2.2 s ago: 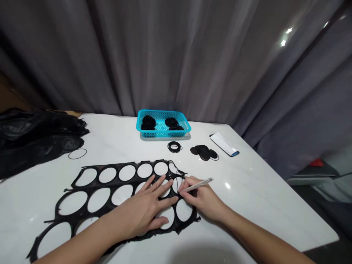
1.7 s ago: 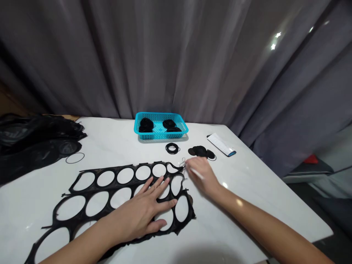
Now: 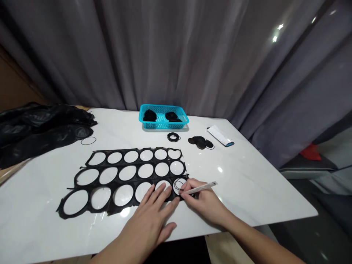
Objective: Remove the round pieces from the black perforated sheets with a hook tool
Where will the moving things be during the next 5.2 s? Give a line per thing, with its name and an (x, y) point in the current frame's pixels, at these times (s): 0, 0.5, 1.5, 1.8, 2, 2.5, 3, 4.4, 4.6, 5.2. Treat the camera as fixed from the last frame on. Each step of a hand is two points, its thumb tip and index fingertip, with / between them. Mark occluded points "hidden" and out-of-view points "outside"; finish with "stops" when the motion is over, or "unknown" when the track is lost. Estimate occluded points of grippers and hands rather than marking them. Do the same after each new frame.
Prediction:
white hook tool: (199, 188) (205, 156) (180, 191) (181, 228) (185, 162) (182, 150) (176, 165) (172, 144) (171, 151) (172, 152)
bunch of thin black rings: (180, 186) (192, 157) (163, 191) (162, 191) (173, 165) (165, 160) (161, 168) (157, 151) (157, 153) (158, 154)
left hand: (171, 220)/(180, 200) (169, 219)/(179, 200) (161, 231)/(163, 206) (158, 227)/(162, 205) (157, 228)/(162, 207) (156, 196)/(161, 187) (154, 201)/(161, 182) (158, 184)/(159, 165) stops
right hand: (184, 192)/(187, 196) (202, 158)/(200, 160) (166, 198)/(168, 202) (168, 211)/(163, 212) (179, 163)/(179, 167) (166, 160)/(174, 160) (163, 175)/(168, 176) (158, 153)/(166, 154) (159, 158)/(165, 159) (160, 158)/(164, 160)

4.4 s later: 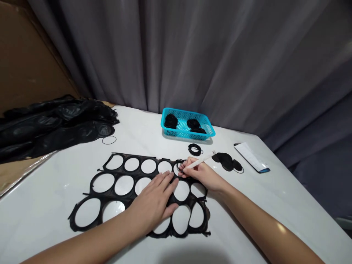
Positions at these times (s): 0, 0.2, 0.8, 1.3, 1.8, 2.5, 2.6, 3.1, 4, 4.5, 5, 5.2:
white hook tool: (199, 161) (196, 168) (197, 169) (195, 162) (189, 145) (177, 165) (177, 170) (199, 139) (160, 163) (160, 165) (172, 138) (166, 135)
bunch of thin black rings: (180, 166) (179, 166) (180, 168) (183, 157) (173, 155) (164, 167) (163, 168) (191, 143) (148, 168) (148, 168) (163, 146) (161, 145)
left hand: (175, 204)/(179, 181) (175, 204)/(179, 180) (174, 204)/(180, 181) (175, 204)/(179, 182) (162, 203)/(165, 179) (161, 206)/(162, 181) (161, 206)/(162, 181) (159, 206)/(162, 182) (143, 205)/(146, 180) (143, 205)/(146, 180) (141, 206)/(145, 182) (140, 208)/(144, 182)
right hand: (182, 169)/(189, 170) (181, 174)/(187, 176) (182, 173)/(187, 177) (190, 158)/(192, 162) (172, 154)/(178, 155) (164, 174)/(168, 175) (164, 176)/(169, 178) (189, 140)/(193, 143) (145, 174)/(151, 175) (146, 175)/(150, 176) (166, 142)/(166, 145) (168, 137)/(166, 138)

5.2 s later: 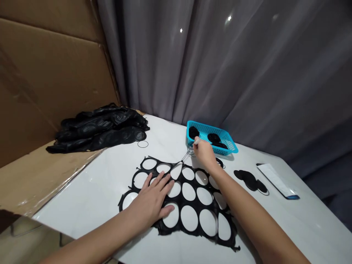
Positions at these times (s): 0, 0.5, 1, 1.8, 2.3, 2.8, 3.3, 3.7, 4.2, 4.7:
white hook tool: (195, 144) (176, 160) (174, 165) (168, 149) (161, 164) (165, 148) (161, 169) (157, 180) (159, 185) (155, 183)
bunch of thin black rings: (189, 152) (165, 166) (163, 168) (157, 157) (146, 165) (156, 151) (144, 175) (138, 183) stops
left hand: (172, 205)/(175, 183) (163, 199)/(160, 177) (163, 199)/(160, 177) (157, 199)/(153, 177) (154, 200)/(149, 178) (155, 201)/(150, 179) (140, 216)/(137, 195) stops
right hand: (196, 145)/(195, 147) (164, 169)/(169, 170) (163, 173)/(167, 174) (157, 157)/(163, 158) (148, 171)/(153, 172) (162, 148)/(164, 151) (146, 180)/(153, 181) (142, 191)/(148, 192) (143, 192)/(146, 195) (142, 192)/(146, 194)

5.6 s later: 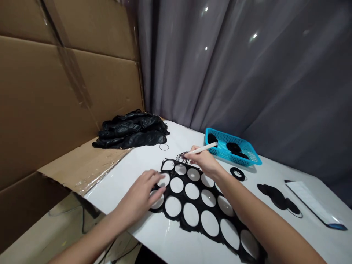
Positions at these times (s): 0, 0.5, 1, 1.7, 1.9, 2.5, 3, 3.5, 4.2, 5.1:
white hook tool: (201, 149) (207, 161) (211, 165) (213, 164) (208, 167) (195, 183) (205, 166) (209, 187) (210, 191) (243, 177)
bunch of thin black rings: (183, 158) (185, 169) (189, 174) (191, 168) (193, 174) (186, 179) (198, 158) (193, 185) (195, 186) (224, 180)
left hand: (164, 187)/(167, 179) (173, 170)/(180, 158) (185, 174)/(186, 164) (184, 171)/(181, 167) (177, 195)/(180, 188) (177, 216)/(178, 195) (176, 214)/(179, 196) (194, 220)/(194, 198) (190, 219)/(195, 200) (196, 215)/(201, 199)
right hand: (185, 154)/(193, 156) (188, 170)/(198, 170) (196, 173)/(202, 174) (205, 166)/(207, 168) (192, 174)/(197, 176) (181, 191)/(185, 192) (201, 164)/(202, 168) (197, 194)/(202, 196) (197, 195)/(201, 197) (224, 180)/(233, 184)

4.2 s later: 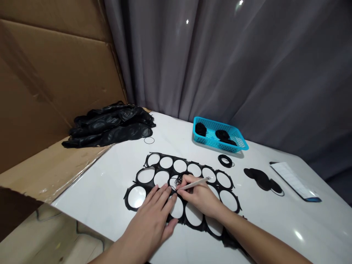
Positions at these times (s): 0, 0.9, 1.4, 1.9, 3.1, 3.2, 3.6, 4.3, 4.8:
white hook tool: (194, 184) (227, 166) (237, 189) (227, 223) (236, 170) (235, 170) (198, 209) (198, 217) (199, 221)
black perforated sheet: (185, 188) (186, 189) (190, 191) (191, 193) (188, 192) (190, 192) (188, 194) stops
bunch of thin black rings: (178, 181) (207, 172) (219, 191) (206, 210) (228, 164) (222, 171) (183, 208) (181, 209) (179, 214)
left hand: (173, 216)/(178, 196) (178, 211)/(184, 194) (187, 243)/(199, 223) (195, 258)/(197, 230) (193, 255)/(195, 231) (191, 261)/(197, 235) (176, 256)/(174, 226) (173, 259)/(175, 230) (172, 263)/(175, 233)
right hand: (180, 190)/(184, 192) (208, 171)/(217, 174) (224, 196)/(227, 193) (205, 225)/(210, 229) (228, 169)/(231, 174) (222, 169)/(227, 174) (182, 219)/(189, 224) (182, 224)/(186, 230) (180, 226)/(186, 233)

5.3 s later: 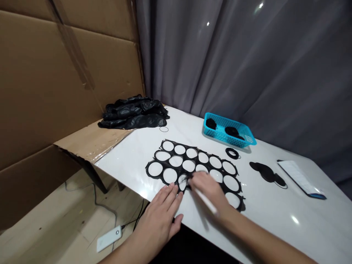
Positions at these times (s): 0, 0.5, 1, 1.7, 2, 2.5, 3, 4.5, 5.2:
white hook tool: (205, 199) (207, 152) (188, 174) (182, 193) (205, 135) (172, 160) (169, 170) (285, 176) (301, 197)
bunch of thin black rings: (189, 178) (191, 157) (175, 173) (171, 171) (195, 139) (159, 165) (156, 168) (249, 168) (248, 179)
left hand: (179, 212)/(184, 194) (175, 211)/(180, 193) (169, 205)/(169, 188) (166, 204)/(168, 188) (164, 204)/(167, 188) (154, 194)/(155, 180) (154, 195)/(155, 180) (237, 161)/(246, 144) (246, 164)/(252, 151)
right hand: (196, 180)/(195, 183) (189, 157)/(195, 159) (173, 181)/(180, 182) (178, 182)/(176, 181) (193, 139)/(196, 142) (157, 170)/(164, 171) (157, 176)/(160, 179) (276, 182)/(271, 182) (275, 212)/(278, 208)

